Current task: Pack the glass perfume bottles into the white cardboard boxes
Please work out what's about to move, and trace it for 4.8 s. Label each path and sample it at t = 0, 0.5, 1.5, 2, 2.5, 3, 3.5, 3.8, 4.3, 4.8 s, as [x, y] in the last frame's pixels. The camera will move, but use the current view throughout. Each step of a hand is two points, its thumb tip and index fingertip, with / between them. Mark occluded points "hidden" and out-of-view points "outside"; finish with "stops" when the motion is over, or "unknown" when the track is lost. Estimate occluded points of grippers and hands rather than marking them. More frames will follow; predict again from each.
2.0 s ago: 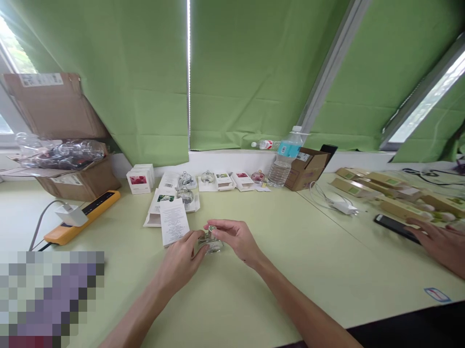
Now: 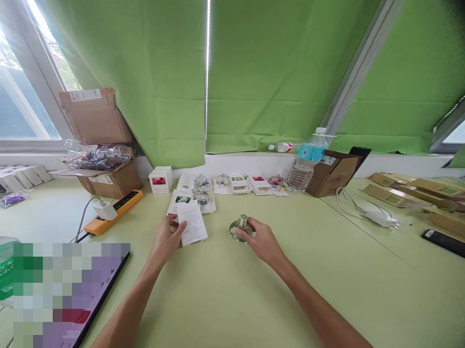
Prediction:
round glass perfume bottle with silver cap: [240, 230] [239, 230] [248, 222] stops
white cardboard perfume box with printed text: [192, 223] [193, 224] [203, 232] [215, 237] [221, 238] stops
left hand: [187, 220]/[179, 217] [189, 222]/[180, 218] [200, 226]/[199, 218] [209, 237]/[210, 224] [209, 236]/[206, 214] [210, 238]/[213, 229] [207, 229]/[211, 227] [209, 231]/[211, 226] [210, 233]/[211, 224] [211, 233]/[213, 219]
right hand: [239, 228]/[243, 231] [238, 228]/[243, 212] [251, 220]/[248, 211] [244, 225]/[240, 215] [241, 226]/[232, 223] [241, 225]/[232, 224] [241, 227]/[237, 223] [239, 228]/[233, 229] [237, 234]/[232, 225] [238, 233]/[232, 220]

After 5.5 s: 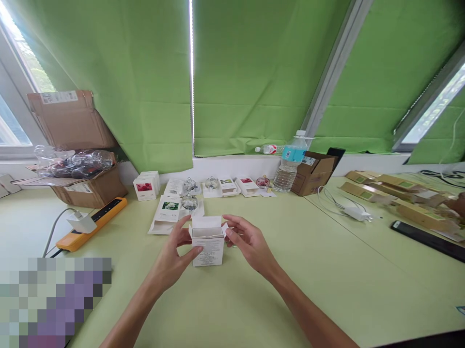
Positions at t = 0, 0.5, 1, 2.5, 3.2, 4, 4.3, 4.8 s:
white cardboard perfume box with printed text: [208, 246] [202, 241] [195, 248] [195, 260] [200, 262] [200, 253] [202, 252] [201, 250]
left hand: [202, 245]/[194, 217] [198, 240]/[198, 229] [192, 236]/[195, 225] [196, 239]/[201, 234] [205, 251]/[203, 238] [206, 255]/[190, 242] [206, 262]/[195, 242] [204, 267]/[194, 245]
right hand: [229, 230]/[224, 219] [240, 220]/[238, 214] [231, 234]/[231, 229] [230, 234]/[234, 239] [240, 219]/[238, 224] [238, 232]/[235, 225] [232, 238]/[228, 229] [230, 241]/[227, 230]

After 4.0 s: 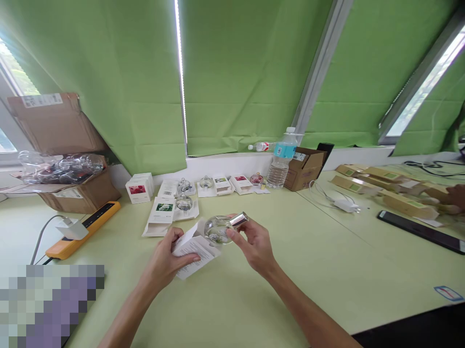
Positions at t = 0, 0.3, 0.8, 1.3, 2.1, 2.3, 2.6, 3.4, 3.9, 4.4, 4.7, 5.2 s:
round glass perfume bottle with silver cap: [220, 228] [217, 233] [214, 232] [213, 233] [211, 237] [212, 237] [213, 240] [213, 243] [213, 245] [214, 247] [213, 248] hidden
left hand: [199, 255]/[184, 242] [200, 262]/[189, 242] [198, 266]/[188, 245] [197, 260]/[188, 250] [196, 260]/[189, 254] stops
right hand: [230, 230]/[227, 223] [224, 236]/[221, 227] [222, 239]/[219, 229] [221, 242]/[218, 232] [217, 247]/[215, 235] [217, 247]/[215, 235] [216, 249]/[213, 237] [216, 252]/[212, 234] [218, 253]/[214, 245] [219, 254]/[214, 250] [218, 255]/[211, 252] [219, 255]/[208, 253]

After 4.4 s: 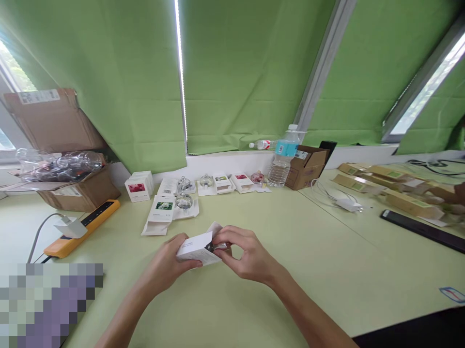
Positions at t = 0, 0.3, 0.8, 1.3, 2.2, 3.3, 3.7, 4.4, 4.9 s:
round glass perfume bottle with silver cap: [214, 246] [213, 248] hidden hidden hidden hidden hidden [203, 237] [202, 237]
left hand: [199, 261]/[188, 255] [199, 261]/[189, 255] [198, 262]/[188, 255] [199, 262]/[188, 254] [198, 260]/[188, 253] [197, 257]/[186, 253] [196, 251]/[190, 248] [203, 250]/[205, 239] [196, 247]/[197, 236]
right hand: [219, 254]/[214, 249] [219, 255]/[211, 252] [219, 255]/[207, 253] [220, 255]/[212, 257] [219, 252]/[208, 251] [217, 252]/[208, 248] [233, 227]/[227, 227] [216, 246]/[211, 236] [216, 244]/[213, 233]

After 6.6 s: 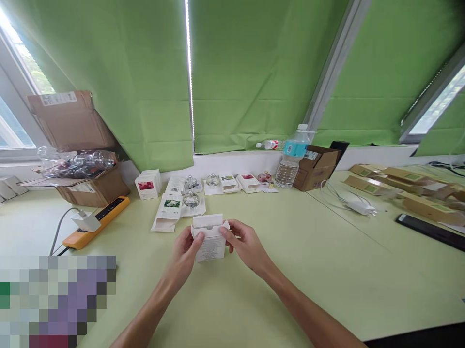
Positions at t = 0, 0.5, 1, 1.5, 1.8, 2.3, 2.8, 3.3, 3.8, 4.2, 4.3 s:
left hand: [205, 233]/[208, 227] [205, 232]/[208, 226] [205, 233]/[209, 228] [201, 233]/[205, 242] [203, 234]/[208, 236] [203, 234]/[208, 233] [198, 232]/[203, 228] [203, 232]/[209, 231] stops
right hand: [223, 229]/[218, 231] [221, 227]/[220, 237] [221, 230]/[220, 241] [220, 230]/[217, 241] [220, 232]/[215, 238] [220, 233]/[214, 238] [221, 231]/[212, 235] stops

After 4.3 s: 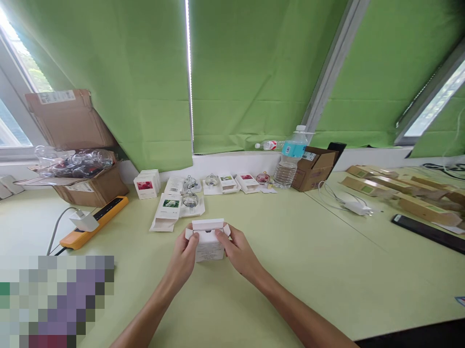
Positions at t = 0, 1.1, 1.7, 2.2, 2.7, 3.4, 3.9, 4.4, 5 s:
left hand: [201, 232]/[206, 227] [187, 223]/[207, 220] [160, 241]/[145, 232] [126, 277]/[103, 273] [137, 286]/[121, 262] [151, 287]/[146, 270] [150, 289]/[146, 272] [171, 249]/[177, 243] [198, 228]/[207, 228]
right hand: [219, 230]/[210, 233] [233, 219]/[220, 234] [233, 218]/[218, 233] [235, 217]/[216, 231] [234, 218]/[218, 233] [222, 228]/[216, 240] stops

